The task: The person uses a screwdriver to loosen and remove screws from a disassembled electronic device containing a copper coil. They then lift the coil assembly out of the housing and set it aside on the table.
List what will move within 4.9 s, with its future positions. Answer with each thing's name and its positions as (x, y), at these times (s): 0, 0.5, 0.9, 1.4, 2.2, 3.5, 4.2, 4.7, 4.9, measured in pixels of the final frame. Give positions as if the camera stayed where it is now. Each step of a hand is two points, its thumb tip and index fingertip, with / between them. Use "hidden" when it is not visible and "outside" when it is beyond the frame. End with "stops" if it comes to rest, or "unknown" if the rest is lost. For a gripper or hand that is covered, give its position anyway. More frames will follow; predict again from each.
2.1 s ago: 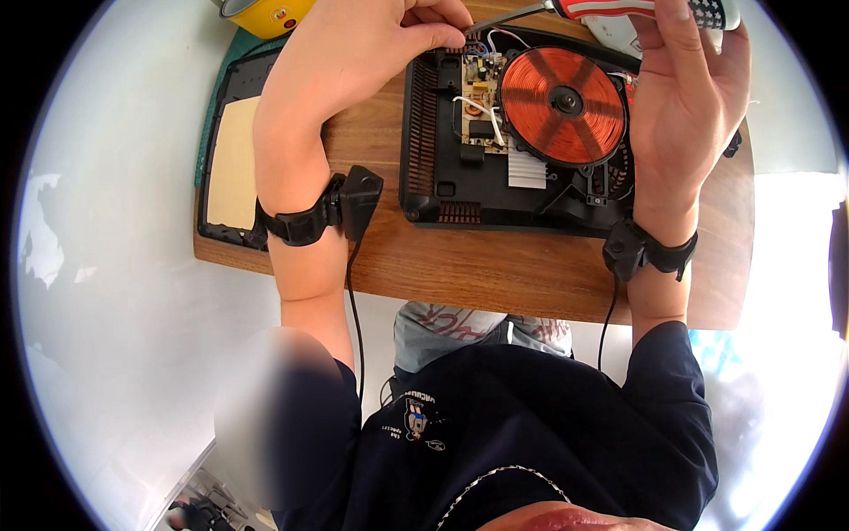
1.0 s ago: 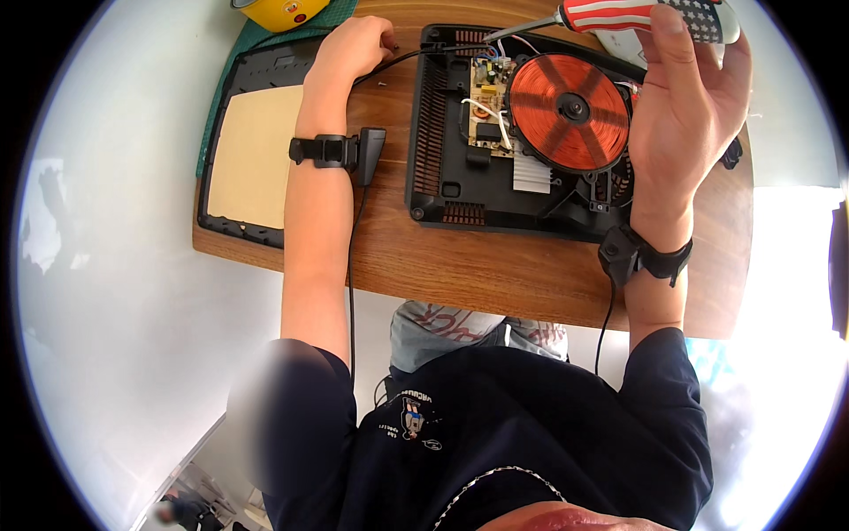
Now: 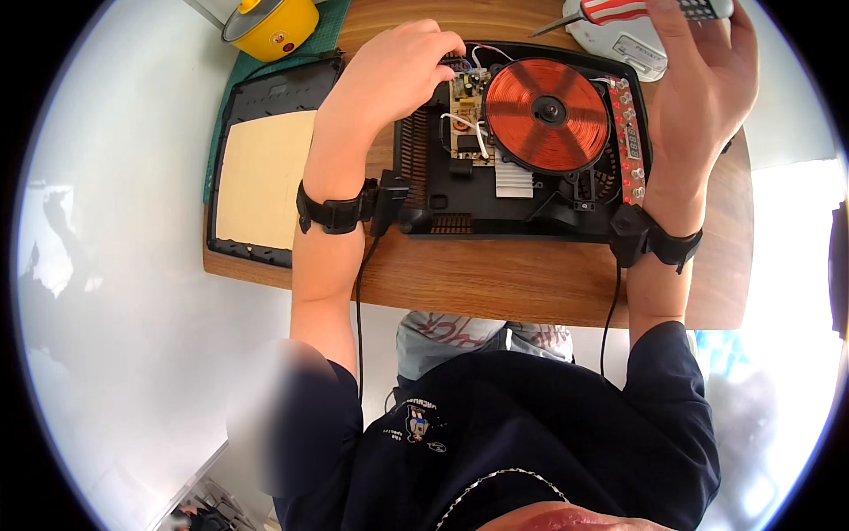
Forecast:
screwdriver with stars-and-stripes handle: (626, 9) (636, 12) (671, 19) (673, 19) (677, 19) (592, 117) (594, 130) (587, 137) (587, 137)
round copper coil assembly: (548, 113) (548, 113) (545, 113) (541, 108) (433, 42) (419, 61) stops
left hand: (448, 69)/(453, 49) (551, 175)/(572, 96) (589, 173)/(579, 94) (586, 134)/(567, 97) (379, 21)/outside (355, 63)/(364, 43) stops

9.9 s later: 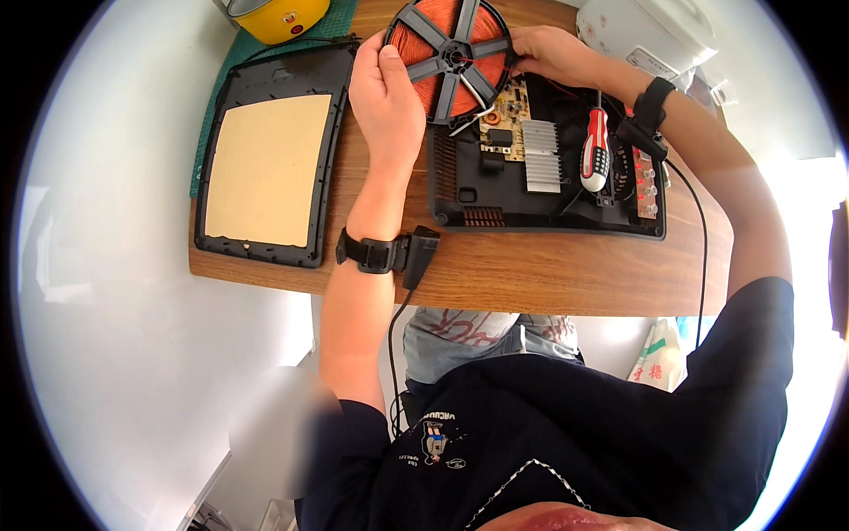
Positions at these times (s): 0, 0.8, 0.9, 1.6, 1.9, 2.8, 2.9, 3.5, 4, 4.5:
round copper coil assembly: (452, 57) (453, 58) (453, 57) (447, 57) (436, 48) outside outside outside (478, 7) (481, 7)
left hand: (388, 49)/(397, 35) (386, 49)/(396, 36) (387, 49)/(397, 36) (379, 49)/(389, 35) (360, 51)/(374, 34) (361, 53)/(380, 38) (361, 58)/(377, 45) (368, 69)/(379, 58) (367, 68)/(381, 59) (378, 61)/(392, 56)
right hand: (516, 73)/(507, 59) (516, 69)/(510, 57) (516, 69)/(510, 57) (520, 65)/(511, 52) (527, 46)/(526, 41) outside outside outside (514, 3)/(518, 6) (545, 8)/outside

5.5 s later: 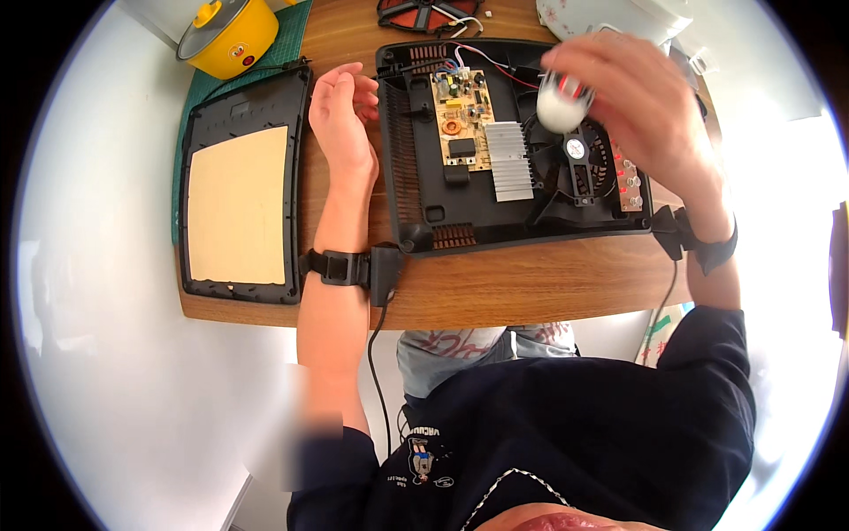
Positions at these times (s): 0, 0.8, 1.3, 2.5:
screwdriver with stars-and-stripes handle: (565, 96) (662, 43) (624, 38) (563, 82)
left hand: (345, 75)/(358, 67) (413, 32)/(387, 19) outside (595, 112)/(575, 55)

